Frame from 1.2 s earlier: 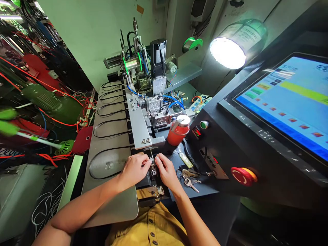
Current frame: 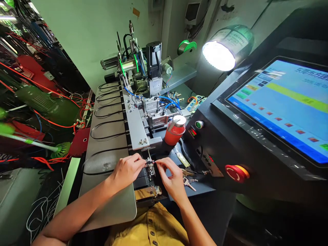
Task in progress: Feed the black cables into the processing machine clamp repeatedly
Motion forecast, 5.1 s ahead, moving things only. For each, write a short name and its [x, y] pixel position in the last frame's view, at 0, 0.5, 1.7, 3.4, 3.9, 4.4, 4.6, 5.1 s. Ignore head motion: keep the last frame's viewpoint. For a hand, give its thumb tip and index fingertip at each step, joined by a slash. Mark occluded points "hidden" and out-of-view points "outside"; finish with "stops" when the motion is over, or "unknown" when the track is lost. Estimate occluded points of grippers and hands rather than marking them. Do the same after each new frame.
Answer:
black cable: [84, 167] [84, 168] [83, 168] [88, 150] stops
left hand: [145, 164]/[145, 164] [145, 164]/[145, 165] [145, 164]/[145, 165] [76, 141]/[79, 143] unknown

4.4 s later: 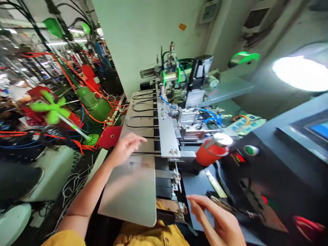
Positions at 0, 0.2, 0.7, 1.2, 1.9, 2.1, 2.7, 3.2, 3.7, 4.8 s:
black cable: hidden [111, 173] [113, 170] [116, 174] [109, 171] [108, 171] [108, 171] [109, 169] [109, 170] [143, 161]
left hand: [135, 142]/[139, 141] [177, 177]/[179, 180] [177, 184]/[177, 190] [184, 185]/[184, 192] [173, 173]/[173, 180] [172, 173]/[172, 180] [172, 172]/[172, 180] [173, 172]/[171, 177] [172, 178]/[178, 178] [138, 159]/[135, 163]
right hand: [190, 202]/[186, 200] [188, 189]/[184, 186] [185, 189]/[183, 189] [190, 189]/[187, 193] [197, 186]/[193, 192] [195, 186]/[193, 192] [191, 184]/[189, 191] [181, 171]/[182, 181] [181, 172]/[183, 182] [222, 214]/[218, 205]

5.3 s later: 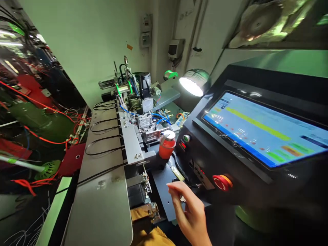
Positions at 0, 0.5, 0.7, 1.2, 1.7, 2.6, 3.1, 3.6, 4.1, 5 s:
black cable: [78, 184] [76, 177] [74, 182] [77, 193] [86, 198] [79, 192] [77, 190] [76, 189] [76, 189] [81, 168]
right hand: [172, 193]/[168, 189] [169, 191]/[165, 187] [167, 188]/[162, 184] [151, 186]/[152, 195] [155, 188]/[153, 194] [155, 178]/[157, 185] [148, 172]/[151, 181] [148, 173]/[151, 181] [153, 174]/[151, 178] unknown

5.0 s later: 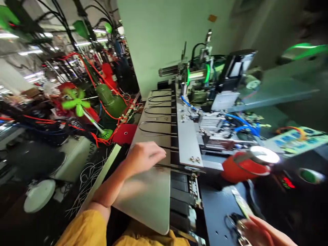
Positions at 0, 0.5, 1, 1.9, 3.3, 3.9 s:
black cable: hidden hidden hidden [131, 162] [119, 166] [123, 163]
left hand: [159, 151]/[160, 152] [127, 142]/[125, 140] [116, 117]/[119, 117] [201, 203]/[200, 206] [191, 182]/[188, 189] [190, 187]/[195, 188]

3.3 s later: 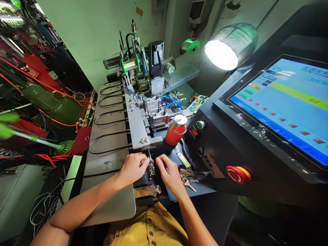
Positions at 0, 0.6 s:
black cable: [73, 180] [76, 174]

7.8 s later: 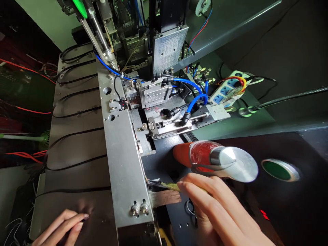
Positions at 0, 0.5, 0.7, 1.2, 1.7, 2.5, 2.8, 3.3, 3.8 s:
black cable: hidden hidden [29, 203] [1, 241] outside outside outside outside outside
yellow-green handled tweezers: [170, 186] [173, 187] [183, 200] [226, 231] [216, 220] [206, 208] stops
right hand: [200, 203]/[178, 191] [200, 203]/[180, 192] [210, 221]/[191, 208] outside/[221, 222] [200, 239]/[187, 220] outside outside outside outside

